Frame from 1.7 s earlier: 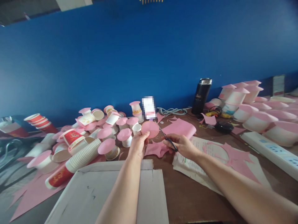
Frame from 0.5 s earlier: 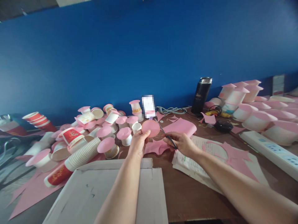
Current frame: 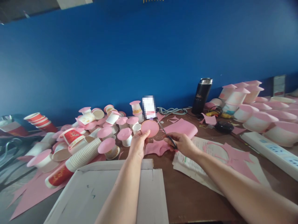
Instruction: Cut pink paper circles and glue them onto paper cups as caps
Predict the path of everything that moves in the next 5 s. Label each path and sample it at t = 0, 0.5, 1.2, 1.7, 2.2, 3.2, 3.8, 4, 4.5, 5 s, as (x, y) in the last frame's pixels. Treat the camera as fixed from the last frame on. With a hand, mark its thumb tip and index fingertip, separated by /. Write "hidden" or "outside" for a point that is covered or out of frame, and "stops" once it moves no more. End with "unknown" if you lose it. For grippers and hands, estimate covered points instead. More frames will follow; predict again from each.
pink paper circle: (150, 129) (150, 128) (150, 129) (147, 127) (142, 127) (145, 127) (147, 126) (147, 126) (150, 126) (151, 126)
black-handled scissors: (168, 136) (167, 136) (168, 138) (167, 136) (166, 140) (174, 128) (165, 140) (163, 142) stops
jagged pink paper scrap: (157, 147) (157, 147) (157, 147) (157, 147) (157, 147) (162, 142) (159, 143) stops
folded pink paper sheet: (182, 128) (182, 128) (182, 128) (182, 128) (182, 128) (190, 126) (188, 129) stops
left hand: (151, 130)/(148, 131) (152, 130)/(148, 131) (152, 130)/(149, 130) (149, 129)/(146, 130) (144, 128)/(141, 130) (147, 128)/(143, 130) (149, 130)/(146, 130) (150, 129)/(147, 130) (153, 130)/(151, 132) (153, 130)/(152, 133)
right hand: (164, 139)/(162, 137) (164, 140)/(162, 138) (164, 141)/(162, 138) (163, 140)/(162, 138) (163, 143)/(163, 144) (172, 132)/(172, 126) (163, 144)/(160, 138) (161, 148)/(158, 141) stops

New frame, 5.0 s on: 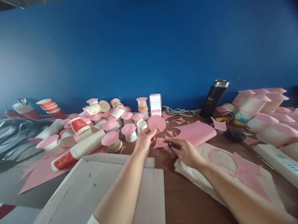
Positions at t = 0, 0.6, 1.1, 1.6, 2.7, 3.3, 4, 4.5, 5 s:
pink paper circle: (157, 124) (156, 125) (156, 125) (149, 122) (145, 120) (149, 122) (149, 123) (143, 119) (150, 121)
black-handled scissors: (168, 142) (167, 143) (167, 143) (172, 137) (179, 136) (181, 132) (190, 134) stops
purple and white glue stick: hidden hidden hidden hidden (156, 121) (156, 121) (156, 121) (156, 121) (158, 110)
jagged pink paper scrap: (162, 143) (162, 143) (162, 143) (162, 143) (162, 143) (175, 136) stops
left hand: (159, 129)/(156, 131) (158, 129)/(155, 133) (158, 129)/(156, 132) (152, 126)/(149, 129) (148, 125)/(144, 127) (151, 125)/(147, 128) (152, 127)/(148, 130) (146, 123)/(144, 127) (151, 126)/(150, 129)
right hand: (165, 146)/(163, 141) (166, 147)/(163, 146) (165, 148)/(163, 148) (172, 142)/(175, 139) (184, 139)/(185, 141) (181, 138)/(180, 142) (183, 113)/(180, 112) (156, 120)/(158, 124) (157, 114)/(158, 117)

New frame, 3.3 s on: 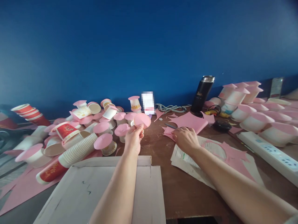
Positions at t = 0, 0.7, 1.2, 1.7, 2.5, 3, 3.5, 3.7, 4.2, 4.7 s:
pink paper circle: (142, 121) (143, 122) (136, 118) (143, 119) (163, 140) stops
black-handled scissors: (174, 128) (181, 129) stops
purple and white glue stick: (150, 116) (150, 116) (150, 116) (150, 109) (184, 112) (173, 111) (184, 115) (184, 118) (186, 123) (185, 119)
purple glue stick cap: (146, 125) (146, 125) (146, 125) (151, 129) (159, 134) (161, 133) (161, 129) (162, 134) (162, 137) (153, 129)
left hand: (145, 124)/(141, 127) (146, 126)/(142, 129) (140, 122)/(138, 126) (145, 124)/(145, 128) (163, 134)/(161, 129) (163, 132)/(156, 125) (155, 132)/(154, 120) (163, 140)/(164, 131) (167, 140)/(163, 145) (157, 131)/(155, 129)
right hand: (174, 134)/(174, 138) (175, 109)/(173, 109) (150, 118)/(152, 122) (150, 112)/(151, 115) (167, 126)/(167, 128) (169, 129)/(166, 119) (170, 129)/(168, 125) (170, 128)/(169, 128) (170, 125)/(170, 132) (178, 119)/(176, 126)

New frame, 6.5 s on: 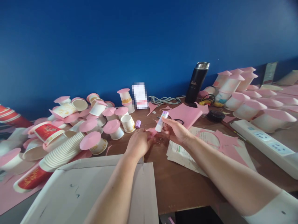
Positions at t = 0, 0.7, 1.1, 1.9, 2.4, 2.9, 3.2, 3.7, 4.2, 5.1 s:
purple and white glue stick: (162, 121) (155, 128) (154, 128) (158, 126) (153, 129) (154, 129) (153, 129) (166, 119) (164, 120) (164, 118)
purple glue stick cap: (138, 124) (138, 124) (138, 124) (138, 124) (138, 124) (138, 124) (138, 124) (139, 124) (140, 123) (151, 125)
left hand: (155, 137)/(153, 138) (147, 130)/(147, 136) (149, 129)/(149, 136) (147, 131)/(147, 137) (147, 130)/(148, 136) (147, 130)/(148, 136) (147, 130)/(148, 137) (143, 129)/(147, 123) (141, 125)/(139, 127) (152, 128)/(151, 123)
right hand: (163, 117)/(167, 128) (153, 129)/(156, 131) (151, 132)/(153, 131) (155, 127)/(158, 128) (151, 134)/(156, 134) (152, 132)/(154, 131) (151, 134)/(157, 135) (163, 117)/(164, 123) (161, 119)/(161, 124) (162, 118)/(161, 120)

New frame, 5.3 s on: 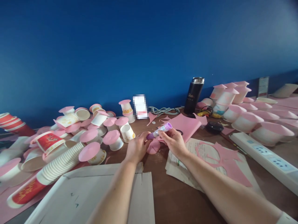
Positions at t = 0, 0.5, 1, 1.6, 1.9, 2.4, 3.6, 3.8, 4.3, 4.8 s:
pink paper circle: (153, 146) (153, 146) (153, 146) (153, 146) (153, 146) (153, 141) (153, 131) stops
purple and white glue stick: (162, 129) (162, 130) (161, 131) (156, 131) (145, 130) (145, 130) hidden hidden hidden hidden
purple glue stick cap: (150, 136) (151, 136) (150, 137) (147, 136) (139, 135) (140, 136) hidden hidden hidden hidden
left hand: (151, 140)/(151, 134) (151, 140)/(151, 134) (152, 140)/(151, 135) (147, 139)/(146, 136) (141, 136)/(138, 138) (140, 134)/(137, 131) (151, 134)/(149, 138) (151, 134)/(149, 139) (152, 135)/(150, 139) (153, 136)/(150, 140)
right hand: (159, 131)/(159, 132) (159, 131)/(159, 132) (157, 132)/(159, 136) (155, 133)/(156, 136) (160, 139)/(162, 136) (155, 139)/(157, 134) (158, 131)/(161, 135) stops

